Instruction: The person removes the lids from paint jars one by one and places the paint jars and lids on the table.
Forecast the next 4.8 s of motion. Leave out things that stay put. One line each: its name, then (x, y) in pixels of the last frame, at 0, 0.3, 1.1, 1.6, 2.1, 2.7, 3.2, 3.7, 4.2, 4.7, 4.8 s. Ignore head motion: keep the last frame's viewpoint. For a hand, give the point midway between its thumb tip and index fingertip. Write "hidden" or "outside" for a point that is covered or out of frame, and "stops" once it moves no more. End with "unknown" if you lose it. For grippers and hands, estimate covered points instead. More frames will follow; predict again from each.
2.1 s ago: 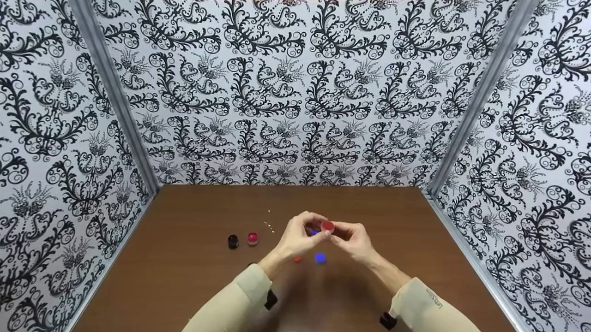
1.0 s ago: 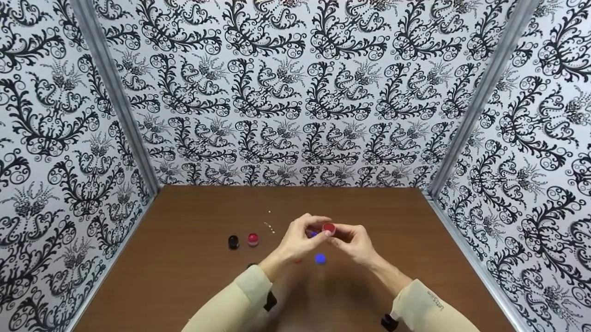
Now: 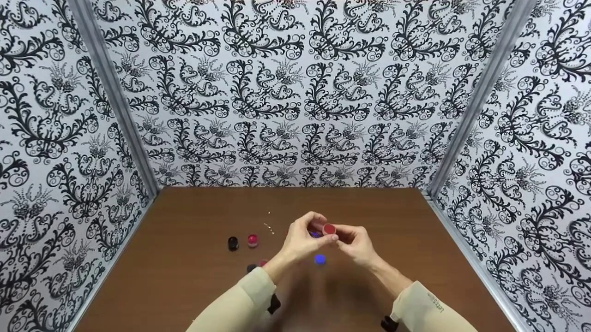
dark red paint jar: (331, 234) (331, 234) (330, 235) (330, 235) (331, 234) (333, 234) (332, 234) (332, 233) (334, 230) (340, 228) (342, 227)
right hand: (329, 237) (329, 237) (328, 238) (327, 238) (329, 238) (330, 238) (331, 238) (330, 238) (333, 237) (339, 233) (340, 232)

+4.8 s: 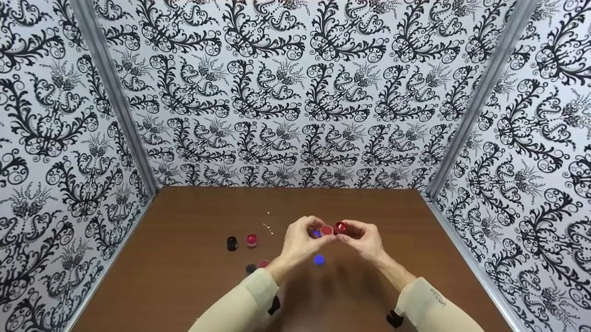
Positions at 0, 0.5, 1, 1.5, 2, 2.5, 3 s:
dark red jar lid: (327, 231) (330, 238) (332, 243) (334, 251) (338, 257) stops
left hand: (332, 235) (335, 243) (336, 250) (339, 258) (339, 264) stops

